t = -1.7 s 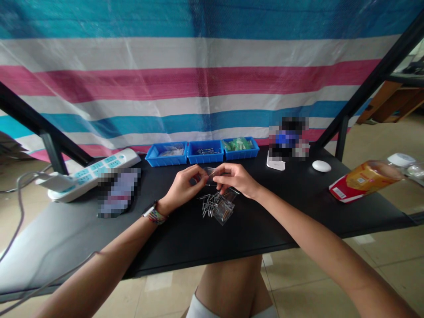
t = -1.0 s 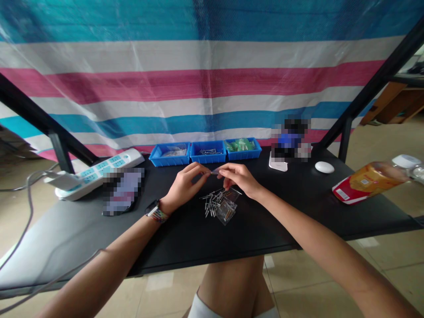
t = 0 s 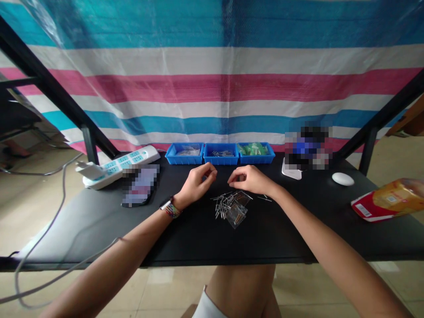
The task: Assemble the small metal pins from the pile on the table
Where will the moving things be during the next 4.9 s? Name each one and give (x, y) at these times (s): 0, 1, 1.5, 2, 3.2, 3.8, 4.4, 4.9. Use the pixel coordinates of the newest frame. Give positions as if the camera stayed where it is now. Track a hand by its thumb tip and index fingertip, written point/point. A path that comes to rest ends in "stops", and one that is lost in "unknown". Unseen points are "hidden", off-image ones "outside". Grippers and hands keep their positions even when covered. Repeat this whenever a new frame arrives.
small metal pin: (229, 184) (230, 172) (235, 164) (233, 169) (231, 169) (230, 167) hidden hidden
left hand: (218, 172)/(214, 179) (215, 144)/(214, 151) (229, 168)/(226, 168) (228, 169)/(227, 171) (227, 166)/(221, 174) (226, 166)/(222, 176) stops
right hand: (230, 185)/(228, 185) (233, 171)/(233, 169) (240, 162)/(239, 166) (236, 166)/(236, 170) (234, 172)/(236, 172) (236, 168)/(239, 169) (224, 155)/(229, 150) (229, 147)/(229, 145)

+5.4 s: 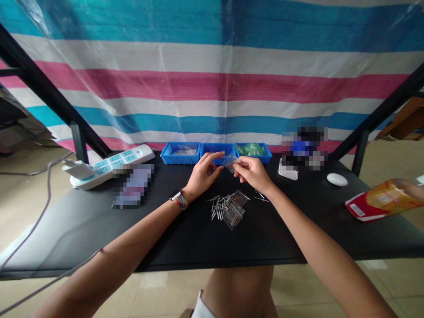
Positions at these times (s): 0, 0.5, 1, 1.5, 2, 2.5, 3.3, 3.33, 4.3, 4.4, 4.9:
small clear plastic bag: (228, 163) (229, 172) (225, 166) (223, 160) (190, 151) (191, 151) hidden hidden hidden hidden hidden
small metal pin: hidden hidden hidden hidden hidden (228, 194) (228, 185) (225, 182) (227, 165) (227, 166) (229, 150)
left hand: (223, 167)/(224, 156) (226, 172)/(230, 169) (222, 170)/(225, 163) (219, 163)/(220, 162) (185, 140)/(175, 135) (192, 151)/(190, 146) (203, 155)/(202, 153) (203, 155)/(203, 153) (223, 165)/(219, 172) (223, 164)/(219, 173) (219, 162)/(215, 176)
right hand: (232, 165)/(233, 170) (231, 174)/(233, 178) (229, 167)/(230, 169) (235, 161)/(229, 170) (235, 193)/(231, 193) (235, 194)/(231, 195) (229, 181)/(225, 179) (229, 179)/(226, 178) (232, 168)/(234, 167) (232, 168)/(234, 168) (234, 153)/(233, 152)

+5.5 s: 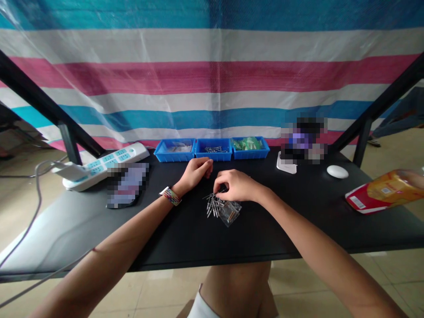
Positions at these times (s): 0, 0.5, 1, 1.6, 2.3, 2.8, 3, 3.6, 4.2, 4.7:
small clear plastic bag with copper parts: (237, 195) (237, 195) (237, 195) (237, 195) (237, 195) (237, 195) (237, 195) (236, 196) (234, 191) (229, 170)
small metal pin: (213, 195) (215, 191) (222, 163) (221, 162) (222, 163) (224, 154) (223, 148) hidden hidden hidden
left hand: (214, 160)/(210, 173) (215, 161)/(210, 173) (219, 167)/(218, 171) (217, 161)/(215, 169) (217, 162)/(213, 168) (214, 158)/(212, 170) (214, 159)/(212, 170) (215, 162)/(213, 172) (215, 162)/(213, 172) (218, 168)/(220, 159)
right hand: (219, 194)/(217, 195) (222, 193)/(218, 193) (224, 164)/(226, 164) (225, 161)/(227, 164) (225, 164)/(228, 162) (227, 155)/(230, 156) (227, 149)/(227, 146) (235, 194)/(233, 188) (235, 192)/(235, 189) (228, 170)/(230, 164)

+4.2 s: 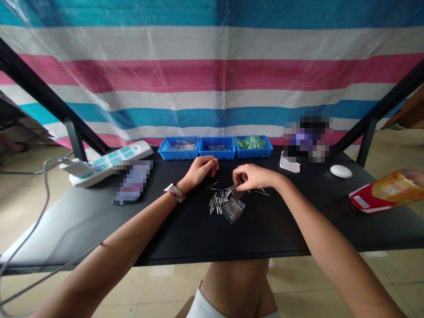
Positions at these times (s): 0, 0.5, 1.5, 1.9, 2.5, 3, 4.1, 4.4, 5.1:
small clear plastic bag with copper parts: (238, 189) (233, 168) (226, 160) (226, 161) (218, 152) (186, 148) hidden hidden hidden
small metal pin: hidden hidden hidden hidden hidden (227, 188) (224, 163) stops
left hand: (219, 160)/(216, 170) (222, 166)/(224, 157) (225, 167)/(226, 155) (223, 162)/(222, 163) (215, 153)/(211, 154) (181, 137)/(176, 142) (222, 162)/(218, 171) stops
right hand: (239, 190)/(238, 187) (232, 168)/(234, 162) (229, 165)/(231, 159) (231, 164)/(229, 152) (230, 161)/(229, 159) (232, 188)/(228, 188) (226, 166)/(230, 164) stops

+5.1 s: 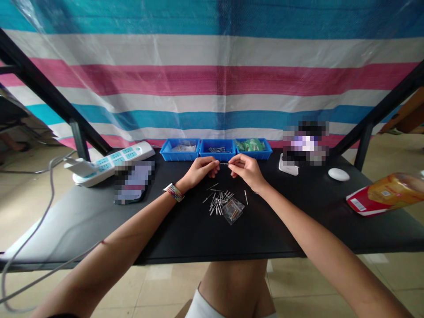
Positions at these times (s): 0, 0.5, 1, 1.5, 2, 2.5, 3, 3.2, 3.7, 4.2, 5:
small metal pin: (224, 163) (227, 139) hidden hidden hidden hidden hidden hidden hidden hidden hidden
small metal pin: (214, 185) (214, 185) (214, 185) (217, 180) (220, 177) (219, 174) (223, 164) (224, 162) (224, 161) (223, 161) hidden
right hand: (228, 166)/(231, 164) (230, 144)/(231, 146) (219, 184)/(213, 184) (223, 178)/(219, 180) (227, 181)/(225, 182) (226, 175)/(225, 177) (227, 166)/(228, 166) (227, 165)/(230, 163) (227, 162)/(230, 164) (226, 164)/(230, 163) (223, 178)/(221, 178)

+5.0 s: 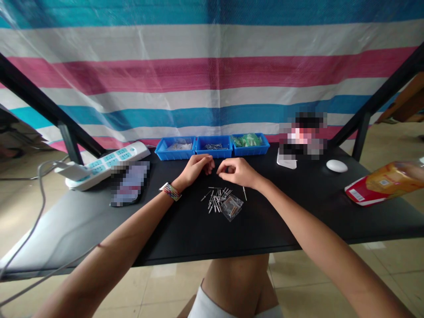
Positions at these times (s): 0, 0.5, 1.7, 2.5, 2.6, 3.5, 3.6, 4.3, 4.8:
small metal pin: hidden (213, 186) (219, 158) (219, 159) (220, 157) hidden hidden hidden hidden
small metal pin: (203, 198) (203, 198) (203, 198) (203, 198) (203, 198) (203, 198) (203, 198) (211, 173) (219, 160)
right hand: (220, 175)/(219, 176) (216, 183)/(213, 185) (223, 158)/(226, 161) (224, 161)/(227, 160) (225, 156)/(228, 157) (218, 185)/(214, 186) (213, 190)/(209, 191) (214, 175)/(217, 176) (224, 161)/(227, 162)

